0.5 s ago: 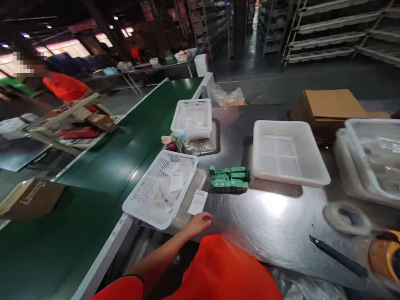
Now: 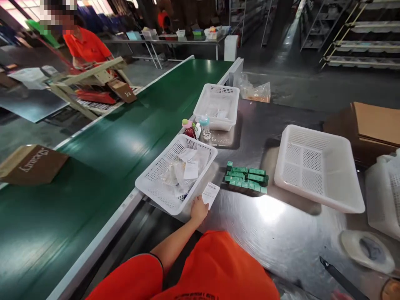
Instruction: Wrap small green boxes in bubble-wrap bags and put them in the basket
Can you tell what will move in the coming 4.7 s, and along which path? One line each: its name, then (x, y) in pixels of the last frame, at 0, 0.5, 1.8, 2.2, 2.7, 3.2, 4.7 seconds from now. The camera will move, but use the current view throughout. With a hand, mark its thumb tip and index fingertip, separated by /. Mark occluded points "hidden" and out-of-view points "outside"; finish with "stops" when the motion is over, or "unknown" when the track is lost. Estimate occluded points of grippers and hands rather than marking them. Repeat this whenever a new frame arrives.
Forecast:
stack of white barcode labels: (210, 195) hidden (213, 207) stops
pair of small green boxes: hidden hidden (245, 240) (256, 239) (254, 238) (255, 233) (257, 232)

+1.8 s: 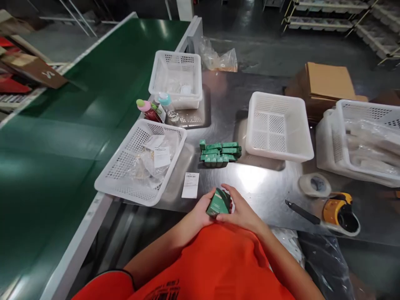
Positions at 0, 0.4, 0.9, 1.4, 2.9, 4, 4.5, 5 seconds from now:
stack of white barcode labels: (191, 185) (191, 185) (191, 185) (191, 185) (191, 185) (209, 189) (207, 192) (210, 193)
pair of small green boxes: (219, 203) (221, 198) (223, 200) (225, 194) (232, 194) (238, 190) stops
right hand: (216, 215)/(220, 185) (229, 235)/(235, 180) (228, 212)/(221, 194) (234, 202)/(226, 190) (228, 197)/(230, 194) (243, 190)/(245, 184) (242, 190)/(241, 182) (246, 189)/(243, 185)

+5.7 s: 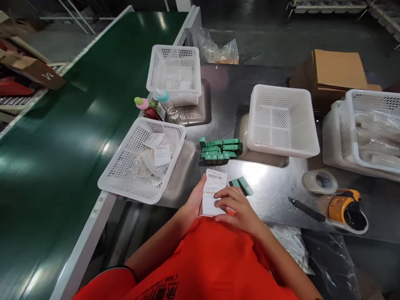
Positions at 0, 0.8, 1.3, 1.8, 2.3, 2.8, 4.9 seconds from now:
stack of white barcode labels: (214, 193) (214, 198) (199, 188) (187, 178) stops
pair of small green boxes: (241, 187) (241, 187) (239, 189) (238, 186) (224, 196) (225, 198) (242, 188)
left hand: (208, 172)/(226, 179) (206, 177)/(227, 185) (201, 187)/(206, 184) (193, 184)/(189, 178) (222, 178)/(222, 184) (222, 180)/(220, 189) unknown
right hand: (213, 218)/(216, 207) (223, 191)/(225, 198) (235, 189)/(232, 185) (237, 193)/(245, 185) (226, 204)/(224, 186) (220, 204)/(226, 187) (247, 181)/(249, 184)

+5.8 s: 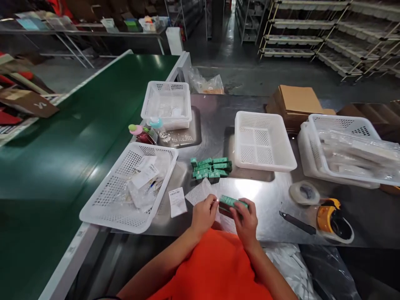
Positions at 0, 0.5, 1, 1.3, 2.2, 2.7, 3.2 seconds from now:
pair of small green boxes: (233, 204) (223, 204) (220, 200) (220, 196) (225, 217) (219, 228) (216, 229)
clear bubble-wrap bag: (206, 197) (205, 194) (206, 191) (209, 194) (206, 209) (206, 237) (203, 232)
left hand: (217, 201)/(218, 203) (223, 203)/(227, 201) (224, 200)/(227, 199) (228, 213)/(232, 212) (222, 212)/(227, 207) (218, 208)/(221, 216) (221, 209)/(220, 205)
right hand: (234, 208)/(233, 204) (226, 204)/(226, 202) (225, 206)/(227, 200) (227, 203)/(228, 195) (224, 217)/(223, 207) (217, 223)/(215, 213) (209, 228)/(210, 223)

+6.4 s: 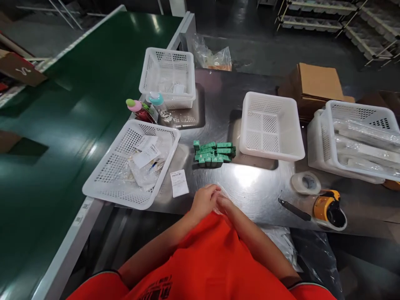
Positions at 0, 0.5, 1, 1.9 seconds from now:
pair of small green boxes: hidden (216, 187) (214, 186) (176, 198)
clear bubble-wrap bag: (217, 208) (212, 185) (212, 186) (179, 197)
left hand: (216, 190)/(221, 191) (206, 180)/(211, 178) (206, 180)/(200, 172) (161, 196)/(169, 192)

